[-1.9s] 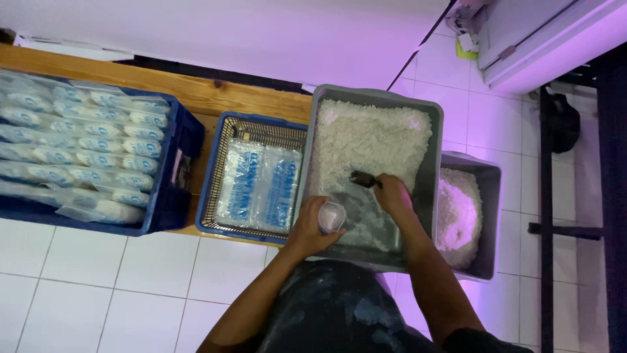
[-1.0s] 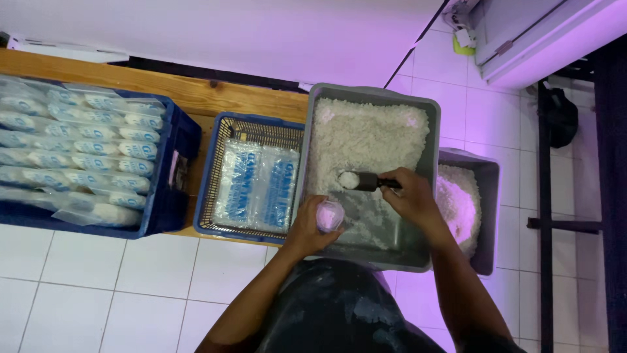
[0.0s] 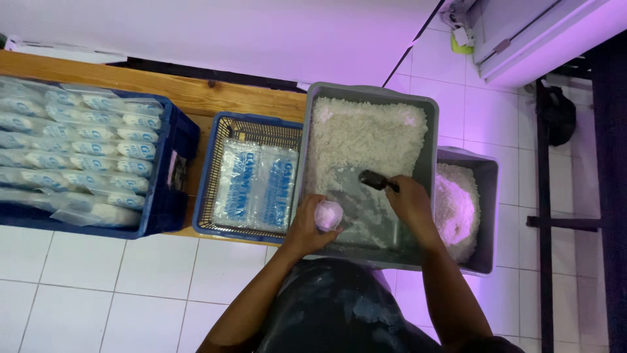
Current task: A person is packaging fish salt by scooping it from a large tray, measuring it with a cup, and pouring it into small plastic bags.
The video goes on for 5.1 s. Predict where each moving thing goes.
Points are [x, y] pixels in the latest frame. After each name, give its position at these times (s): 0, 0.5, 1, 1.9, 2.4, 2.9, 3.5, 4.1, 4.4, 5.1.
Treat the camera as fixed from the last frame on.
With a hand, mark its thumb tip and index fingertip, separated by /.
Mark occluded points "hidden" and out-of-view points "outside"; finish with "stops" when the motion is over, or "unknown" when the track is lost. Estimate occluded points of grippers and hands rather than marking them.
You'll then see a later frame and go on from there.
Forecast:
black scoop: [376, 180] [341, 173] [355, 174] [338, 211] [396, 208] [380, 211] [448, 226] stops
clear plastic salt bag with blue print: [328, 215] [328, 216] [327, 216] [324, 217] [321, 218] [319, 216] [346, 191] [344, 201] [349, 204] [349, 208]
left hand: [339, 232]/[323, 202] [341, 232]/[324, 199] [340, 231]/[323, 200] [337, 230]/[321, 201] [328, 232]/[318, 202] [327, 227]/[315, 201] [368, 208]/[341, 166] [354, 223]/[351, 202] [358, 225]/[354, 200] [354, 228]/[350, 203]
right hand: [388, 187]/[391, 179] [347, 180]/[347, 172] [365, 181]/[366, 172] [360, 215]/[361, 207] [398, 214]/[404, 215] [382, 229]/[385, 227] [333, 216]/[343, 188] [350, 231]/[346, 216] [398, 182]/[395, 169] [369, 185]/[371, 184]

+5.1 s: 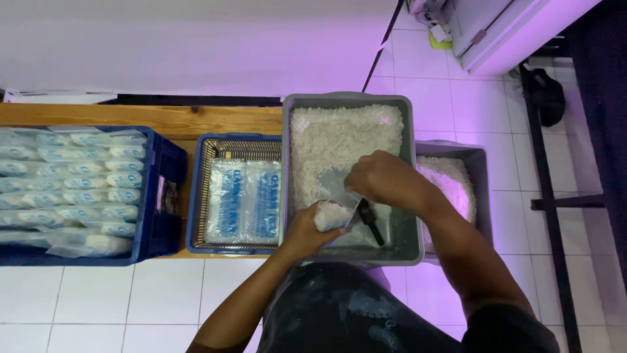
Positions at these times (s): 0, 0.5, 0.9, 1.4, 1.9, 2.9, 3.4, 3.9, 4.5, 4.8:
clear plastic salt bag with blue print: [334, 213] [323, 204] [333, 195] [327, 195] [326, 198] [332, 202] [333, 211] [333, 213] stops
left hand: [342, 232]/[335, 208] [335, 204]/[325, 192] [343, 219]/[334, 192] [336, 200]/[332, 190] [339, 212]/[334, 192] [340, 216]/[339, 203] [341, 226]/[339, 212] stops
right hand: [349, 188]/[351, 186] [327, 249]/[322, 226] [328, 230]/[326, 213] [325, 232]/[324, 218] [327, 235]/[324, 221] [335, 222]/[338, 187] [342, 196]/[342, 192] [355, 203]/[356, 201] [358, 196]/[358, 199] [353, 202]/[356, 202]

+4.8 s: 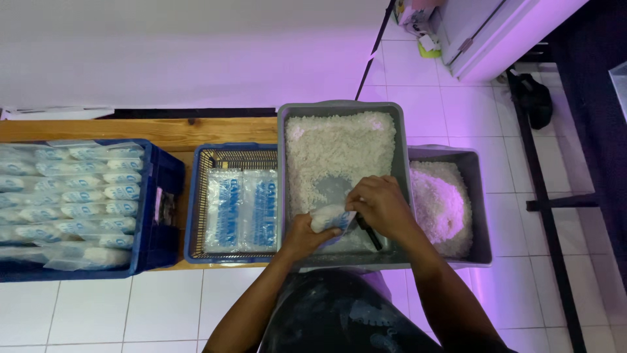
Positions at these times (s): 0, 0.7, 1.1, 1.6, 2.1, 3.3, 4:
clear plastic salt bag with blue print: [332, 219] [332, 221] [331, 221] [334, 220] [334, 222] [321, 214] [315, 215]
right hand: [347, 204]/[350, 204] [339, 203]/[338, 202] [341, 207]/[346, 204] [344, 203]/[347, 203] [337, 204]/[341, 204] [327, 192]/[329, 197] [312, 198]/[313, 195]

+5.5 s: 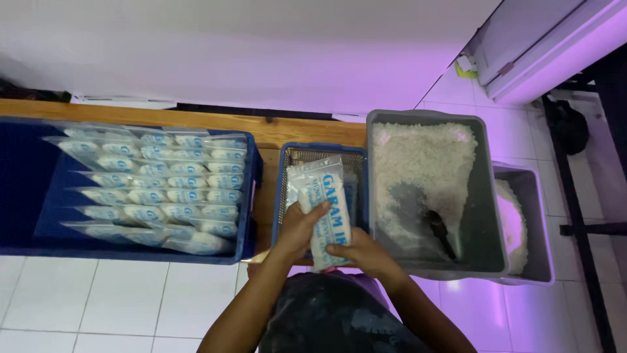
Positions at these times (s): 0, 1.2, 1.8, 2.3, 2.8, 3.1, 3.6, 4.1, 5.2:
clear plastic salt bag with blue print: [324, 211] [182, 224] [83, 206] [28, 198] [76, 189] [73, 180] [99, 173] [95, 172] [104, 171]
left hand: [332, 201]/[329, 201] [185, 210]/[195, 208] [84, 198]/[100, 193] [42, 194]/[56, 188] [87, 191]/[92, 180] [101, 188]/[110, 177] [123, 183]/[116, 172] [113, 178]/[111, 155] [133, 185]/[132, 147]
right hand: [323, 246]/[321, 239] [178, 264]/[181, 254] [78, 248]/[94, 238] [3, 235]/[38, 222] [63, 182]/[79, 152] [58, 158]/[61, 147] [82, 160]/[91, 161] [88, 158]/[95, 161] [91, 154]/[91, 155]

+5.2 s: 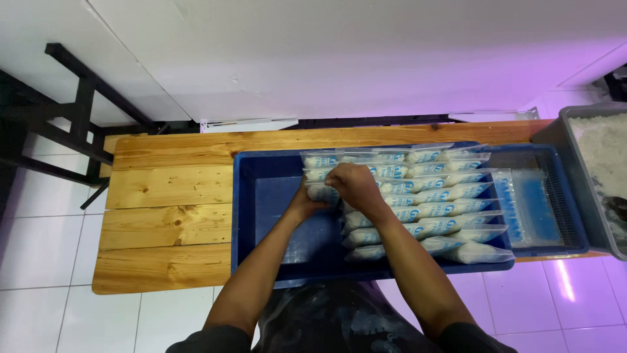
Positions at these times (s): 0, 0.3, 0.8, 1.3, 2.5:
left hand: [337, 205]/[318, 168] [340, 205]/[319, 168] [330, 212]/[317, 182] [318, 227]/[312, 218] [535, 232]/[527, 219]
right hand: [325, 178]/[328, 179] [325, 177]/[328, 178] [328, 177]/[330, 178] [358, 194]/[360, 193] [536, 217]/[530, 222]

